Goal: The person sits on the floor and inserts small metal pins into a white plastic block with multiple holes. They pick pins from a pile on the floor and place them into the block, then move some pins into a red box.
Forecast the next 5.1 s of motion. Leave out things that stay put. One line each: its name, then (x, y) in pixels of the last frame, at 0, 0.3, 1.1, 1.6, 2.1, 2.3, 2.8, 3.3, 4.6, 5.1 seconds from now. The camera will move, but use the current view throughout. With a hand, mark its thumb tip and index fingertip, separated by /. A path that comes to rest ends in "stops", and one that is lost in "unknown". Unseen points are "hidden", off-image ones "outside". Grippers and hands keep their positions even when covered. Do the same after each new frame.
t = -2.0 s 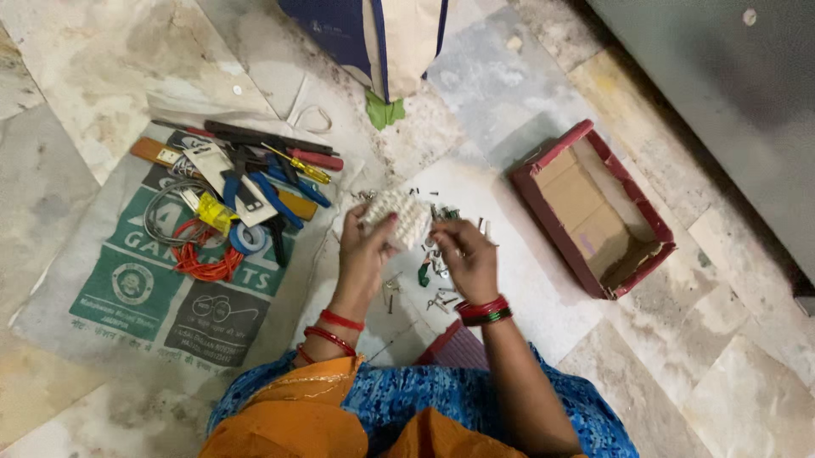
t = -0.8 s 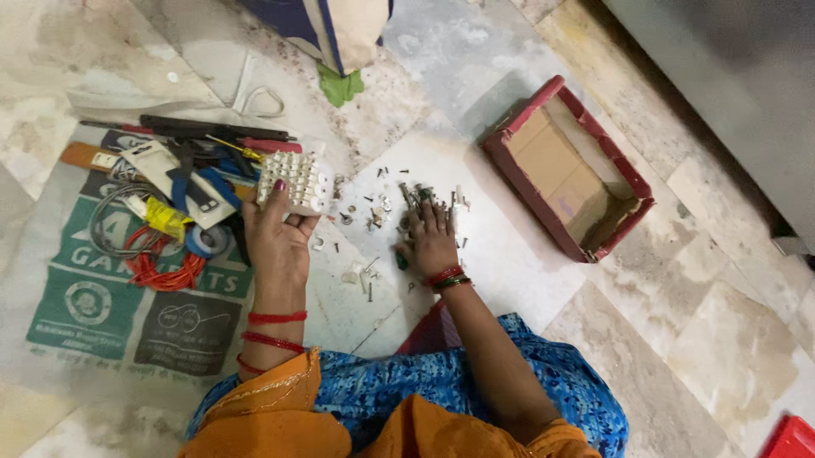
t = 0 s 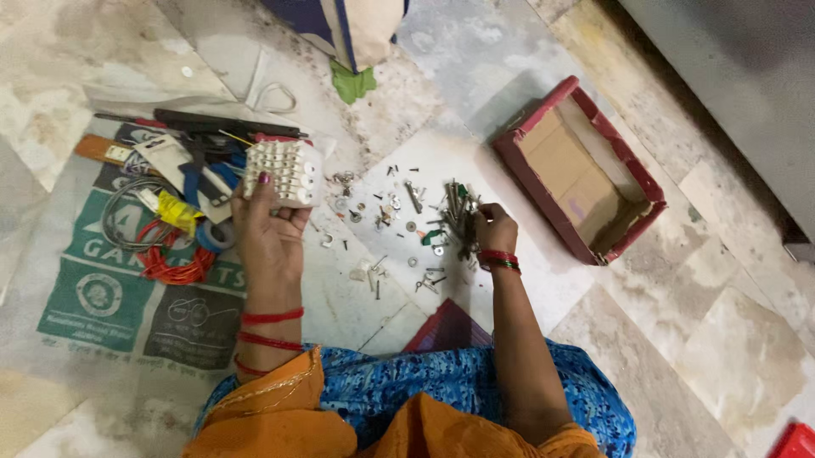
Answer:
white plastic block with holes: (283, 173) (284, 173) (286, 172) (289, 175) (296, 176) (299, 176) (410, 219) (431, 236) (445, 236) (444, 236)
left hand: (265, 183)/(254, 169) (262, 182)/(254, 170) (263, 177)/(258, 168) (270, 180)/(261, 167) (276, 182)/(267, 167) (284, 185)/(275, 169) (397, 218)/(389, 204) (416, 232)/(416, 217) (447, 269)/(433, 212) (447, 269)/(429, 209)
right hand: (478, 213)/(481, 210) (497, 216)/(502, 213) (497, 222)/(497, 219) (469, 251)/(468, 247) (468, 251)/(470, 244) (469, 250)/(473, 248) (485, 241)/(484, 240) (472, 251)/(474, 246) (490, 243)/(490, 241) (482, 246)/(483, 242)

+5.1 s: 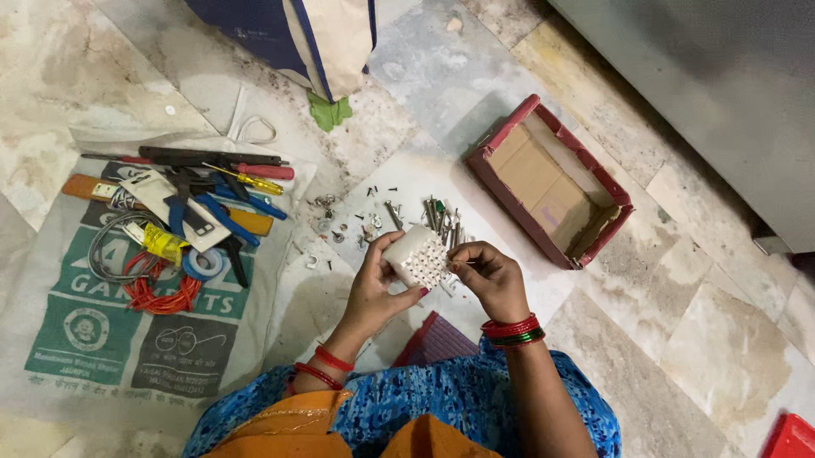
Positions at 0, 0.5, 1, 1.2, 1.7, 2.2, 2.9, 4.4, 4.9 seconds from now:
white plastic block with holes: (418, 258) (418, 262) (395, 242) (336, 215) (343, 216) (345, 219) (357, 219) (360, 217) (349, 224)
left hand: (422, 289)/(403, 233) (421, 295)/(405, 237) (400, 272)/(375, 218) (344, 233)/(313, 199) (347, 240)/(317, 203) (350, 242)/(323, 204) (362, 247)/(336, 197) (373, 248)/(338, 193) (340, 252)/(329, 192)
right hand: (456, 265)/(456, 261) (453, 272)/(457, 265) (481, 245)/(477, 239) (474, 228)/(473, 218) (443, 232)/(445, 225) (421, 217)/(424, 211) (417, 216)/(424, 215) (402, 223)/(401, 217) (399, 224)/(394, 216)

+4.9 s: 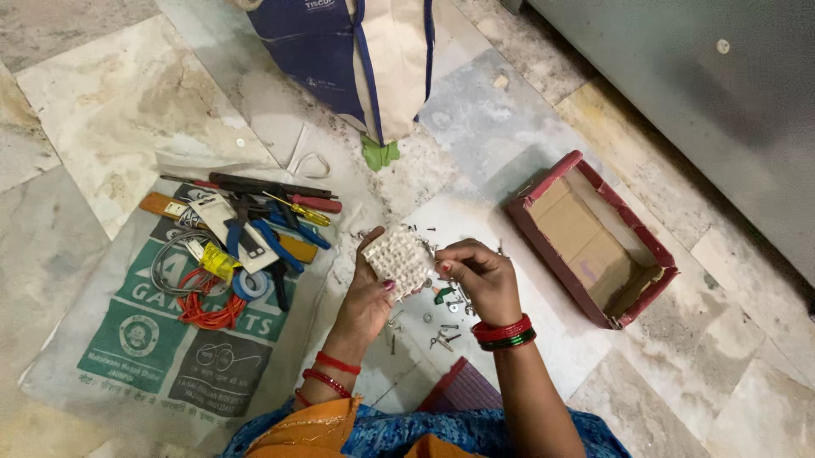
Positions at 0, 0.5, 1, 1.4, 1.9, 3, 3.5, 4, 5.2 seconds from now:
white plastic block with holes: (399, 261) (394, 272) (391, 272) (391, 271) (387, 271) (377, 268) stops
small metal pin: (433, 261) (415, 278) (410, 280) (410, 281) (409, 281) hidden hidden hidden hidden
small metal pin: hidden hidden hidden hidden hidden hidden (446, 256) (421, 279) (408, 275)
left hand: (389, 286)/(382, 230) (384, 278)/(388, 233) (386, 275)/(386, 232) (386, 278)/(385, 232) (382, 277)/(379, 231) (371, 273)/(368, 231) (373, 278)/(375, 232) stops
right hand: (445, 264)/(441, 256) (423, 287)/(421, 276) (418, 288)/(413, 275) (419, 286)/(422, 280) (418, 285)/(414, 275) (449, 255)/(450, 253) (459, 243)/(457, 240) (425, 280)/(431, 277) (418, 283)/(413, 279)

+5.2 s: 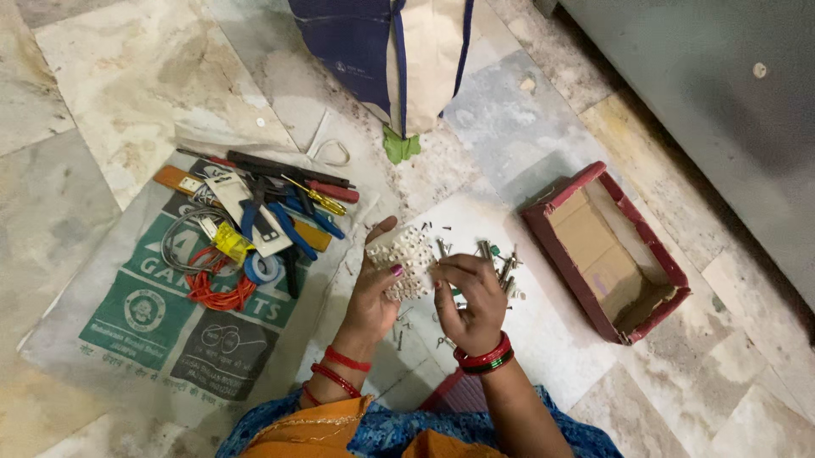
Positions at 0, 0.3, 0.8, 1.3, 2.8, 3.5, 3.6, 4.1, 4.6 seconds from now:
white plastic block with holes: (401, 262) (385, 254) (388, 254) (393, 257) (404, 261) stops
small metal pin: hidden hidden hidden (453, 245) (442, 275) (437, 264) stops
left hand: (398, 268)/(395, 218) (376, 259)/(372, 217) (381, 256)/(376, 219) (386, 258)/(379, 223) (400, 262)/(393, 226) (405, 265)/(392, 225) (403, 264)/(391, 224) (403, 261)/(398, 224) (405, 262)/(398, 226)
right hand: (441, 277)/(436, 272) (502, 231)/(500, 226) (457, 261)/(455, 256) (465, 245)/(461, 243) (453, 274)/(454, 266) (446, 274)/(446, 267) stops

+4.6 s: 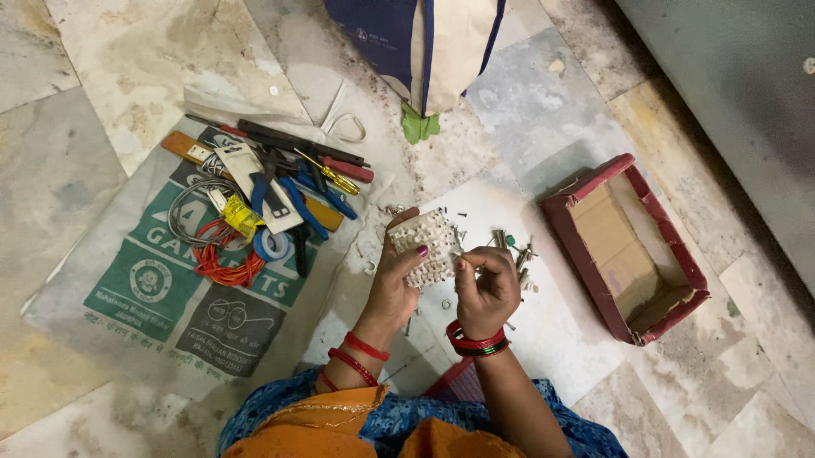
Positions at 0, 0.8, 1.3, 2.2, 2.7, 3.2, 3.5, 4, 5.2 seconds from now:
white plastic block with holes: (423, 248) (416, 246) (405, 242) (417, 246) (420, 246) (415, 243) (415, 243) (415, 242) (426, 254)
small metal pin: hidden hidden hidden (468, 239) (457, 249) (447, 262) (446, 263) (448, 260) (461, 265)
left hand: (423, 249)/(416, 210) (416, 249)/(410, 209) (404, 243)/(397, 207) (414, 246)/(407, 210) (415, 246)/(409, 212) (405, 242)/(407, 212) (405, 239)/(407, 215) (400, 238)/(414, 220) (422, 254)/(422, 211)
right hand: (462, 259)/(469, 258) (470, 264)/(460, 263) (475, 235)/(474, 228) (484, 241)/(483, 230) (467, 253)/(463, 239) (456, 261)/(453, 246) (454, 260)/(451, 248) (452, 263)/(452, 250) (469, 267)/(476, 265)

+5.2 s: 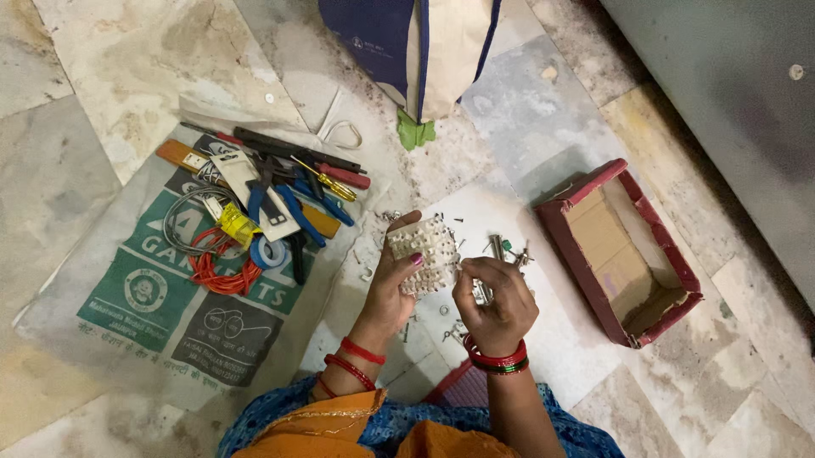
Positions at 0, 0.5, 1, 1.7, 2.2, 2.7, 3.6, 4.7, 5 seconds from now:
white plastic block with holes: (423, 256) (415, 252) (414, 251) (400, 240) (403, 247) (396, 247) (404, 253) (409, 257) (403, 255)
left hand: (419, 255)/(418, 214) (408, 252)/(410, 212) (412, 251)/(409, 211) (390, 238)/(383, 210) (363, 232)/(387, 217) (347, 230)/(380, 214) (361, 231)/(389, 220) (369, 230)/(398, 221) (362, 232)/(390, 220)
right hand: (465, 268)/(472, 265) (449, 274)/(452, 266) (454, 274)/(456, 266) (440, 225)/(444, 222) (436, 228)/(439, 225) (444, 234)/(448, 230) (448, 275)/(454, 268) (441, 282)/(457, 278) (434, 279)/(445, 274)

